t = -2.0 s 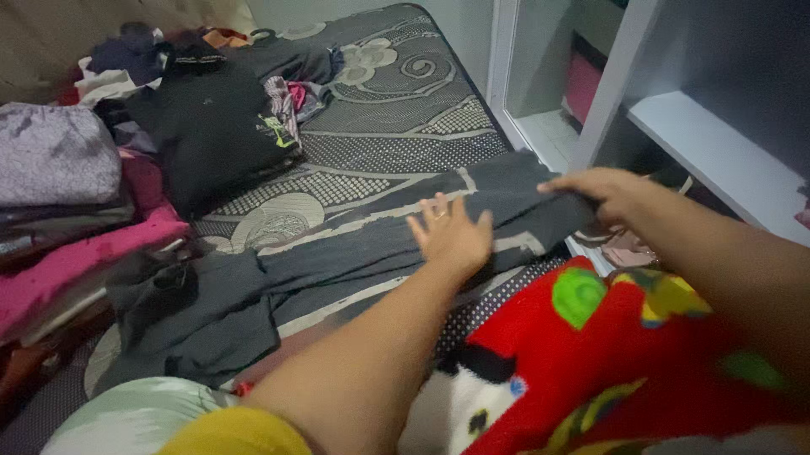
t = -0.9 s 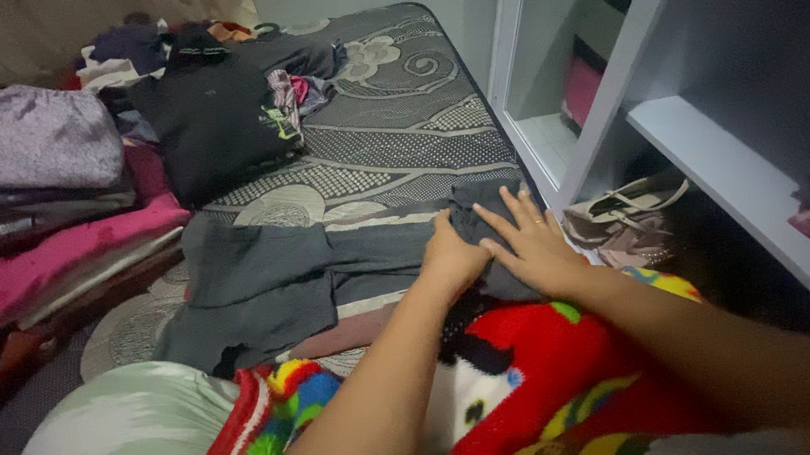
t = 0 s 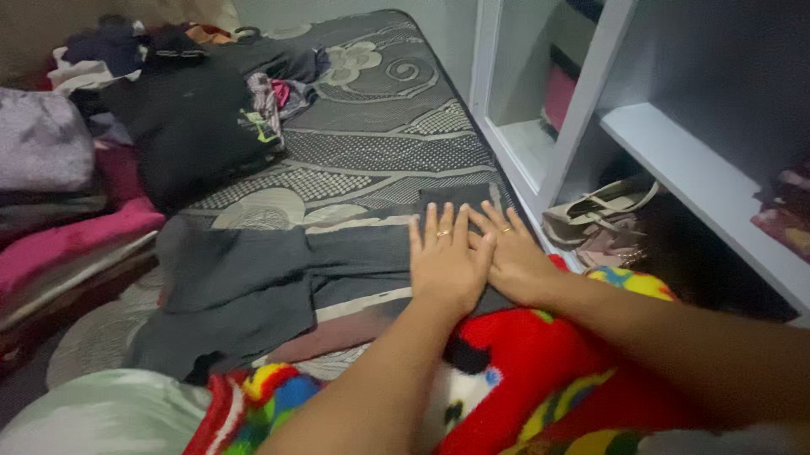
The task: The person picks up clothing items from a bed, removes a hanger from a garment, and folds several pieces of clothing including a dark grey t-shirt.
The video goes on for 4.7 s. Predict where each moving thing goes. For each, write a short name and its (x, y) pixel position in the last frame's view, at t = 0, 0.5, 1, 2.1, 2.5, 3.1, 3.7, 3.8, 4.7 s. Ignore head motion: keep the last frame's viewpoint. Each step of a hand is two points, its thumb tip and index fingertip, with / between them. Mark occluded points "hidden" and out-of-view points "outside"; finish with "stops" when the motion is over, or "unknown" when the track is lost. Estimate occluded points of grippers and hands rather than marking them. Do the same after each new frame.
dark grey printed t-shirt: (332, 268) (347, 270) (370, 264) (388, 251) (387, 254) (399, 251) (382, 252) (377, 253) (384, 247)
left hand: (490, 237)/(460, 202) (496, 288)/(447, 229) (534, 164)/(468, 191) (316, 207)/(336, 214) (299, 224)/(309, 242) (318, 227)/(311, 252) (296, 219)/(302, 232) (297, 222)/(302, 236) (487, 280)/(482, 275)
right hand: (468, 260)/(457, 227) (487, 243)/(520, 201) (516, 192)/(508, 198) (470, 233)/(477, 220) (452, 259)/(477, 219) (311, 329)/(310, 316) (410, 306)/(401, 274) (439, 298)/(434, 285) (444, 176)/(445, 179)

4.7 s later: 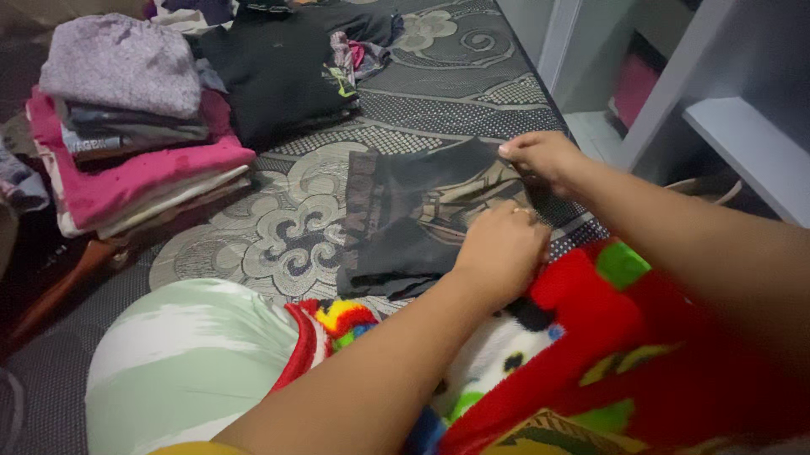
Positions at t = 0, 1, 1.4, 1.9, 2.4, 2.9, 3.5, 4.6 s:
dark grey printed t-shirt: (437, 215) (443, 220) (459, 226) (439, 227) (451, 221) (442, 231) (449, 226) (437, 225)
left hand: (544, 253)/(539, 248) (509, 292)/(532, 262) (445, 189)/(440, 190) (361, 164)/(352, 170) (364, 197)/(367, 218) (423, 207)/(430, 175) (357, 177)/(338, 184) (380, 279)/(335, 232)
right hand: (501, 153)/(500, 156) (463, 115)/(467, 134) (449, 144)/(456, 127) (452, 236)/(449, 192) (379, 303)/(381, 284) (453, 207)/(456, 178) (517, 154)/(506, 158) (534, 277)/(550, 257)

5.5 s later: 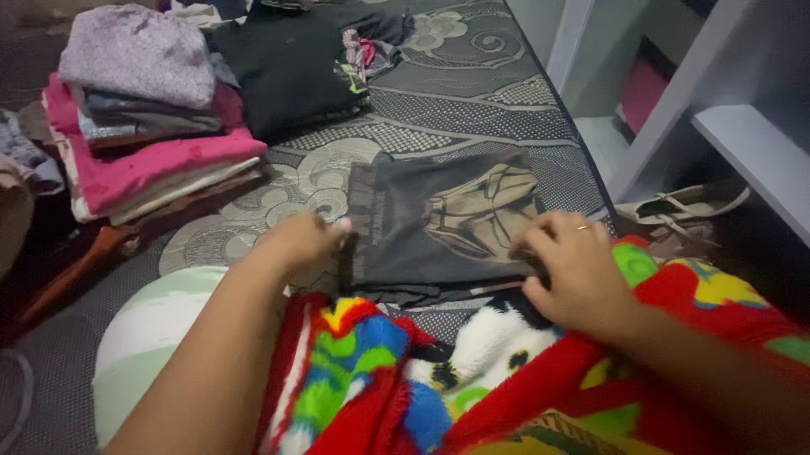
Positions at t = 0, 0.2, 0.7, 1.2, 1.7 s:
left hand: (357, 229)/(337, 249) (371, 219)/(346, 226) (365, 186)/(341, 204) (376, 169)/(369, 163) (415, 153)/(407, 150)
right hand: (530, 280)/(518, 252) (515, 287)/(507, 268) (506, 202)/(515, 187) (484, 225)/(493, 179) (468, 235)/(465, 193)

